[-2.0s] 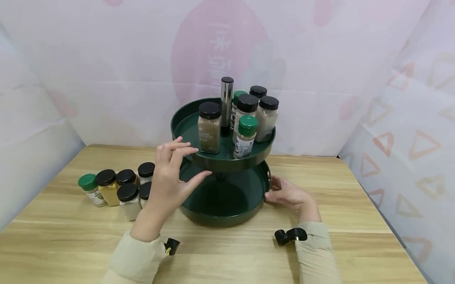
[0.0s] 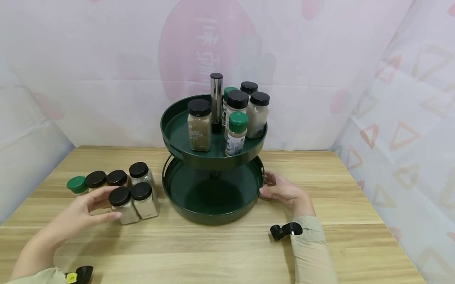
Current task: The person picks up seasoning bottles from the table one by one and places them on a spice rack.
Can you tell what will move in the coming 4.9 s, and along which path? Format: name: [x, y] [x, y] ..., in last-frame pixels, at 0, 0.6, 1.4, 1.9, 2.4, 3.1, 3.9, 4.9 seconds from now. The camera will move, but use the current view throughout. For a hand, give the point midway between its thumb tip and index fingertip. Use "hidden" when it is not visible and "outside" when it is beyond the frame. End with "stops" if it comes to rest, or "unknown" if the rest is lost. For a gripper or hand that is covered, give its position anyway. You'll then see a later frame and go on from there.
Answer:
black-lidded jar of off-white powder: [124, 205] [125, 210] [129, 222] [139, 221] [161, 209] [186, 195] [216, 195] [244, 185]
left hand: [115, 198] [119, 206] [123, 218] [136, 217] [158, 209] [181, 195] [213, 194] [241, 184]

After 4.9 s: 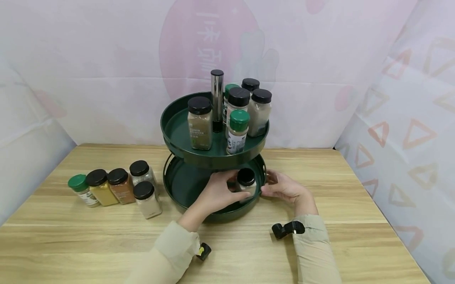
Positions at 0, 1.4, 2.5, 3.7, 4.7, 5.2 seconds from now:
left hand: [242, 183] [240, 184] [132, 182] [141, 194] [144, 194] [143, 190]

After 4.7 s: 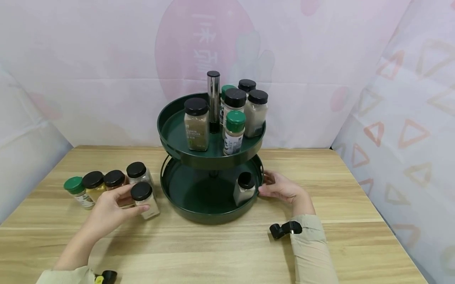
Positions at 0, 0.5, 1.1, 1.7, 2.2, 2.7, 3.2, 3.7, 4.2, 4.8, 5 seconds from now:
black-lidded jar of beige powder: [145, 200] [143, 195] [150, 186] [178, 183] [202, 187] [216, 191] [223, 194] [226, 196] stops
left hand: [141, 195] [140, 192] [146, 184] [174, 181] [197, 184] [212, 192] [220, 193] [223, 197] [223, 198] [196, 191] [174, 182]

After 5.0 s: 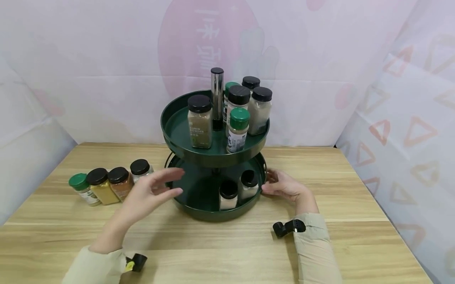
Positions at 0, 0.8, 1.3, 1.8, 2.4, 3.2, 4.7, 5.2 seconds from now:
small green-capped seasoning bottle: [85, 189] [85, 189] [85, 189] [85, 189] [85, 189] [81, 189] [122, 187] [154, 182]
left hand: [177, 180] [88, 159] [64, 171] [77, 180] [83, 183] [80, 184] [118, 187] [150, 181]

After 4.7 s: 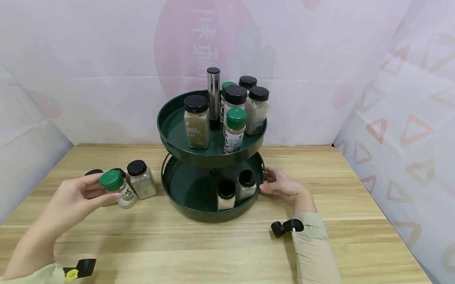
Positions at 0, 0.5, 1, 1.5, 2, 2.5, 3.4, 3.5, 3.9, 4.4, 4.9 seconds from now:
small green-capped seasoning bottle: [118, 189] [150, 183] [181, 184] [197, 189] [204, 195] stops
left hand: [115, 188] [148, 182] [178, 181] [194, 186] [202, 193] [204, 195] [198, 194] [192, 193] [161, 186] [128, 175] [99, 164]

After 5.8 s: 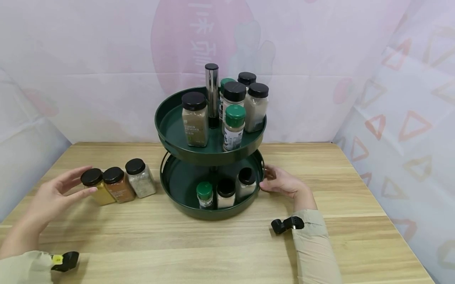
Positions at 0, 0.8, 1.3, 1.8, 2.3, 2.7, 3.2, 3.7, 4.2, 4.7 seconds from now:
black-lidded jar of yellow powder: [98, 187] [98, 186] [100, 187] [99, 189] [98, 193] [97, 197] [98, 197] [109, 190] [129, 182] [156, 175]
left hand: [87, 176] [95, 178] [97, 182] [96, 184] [93, 187] [90, 192] [91, 193] [100, 188] [119, 183] [147, 177]

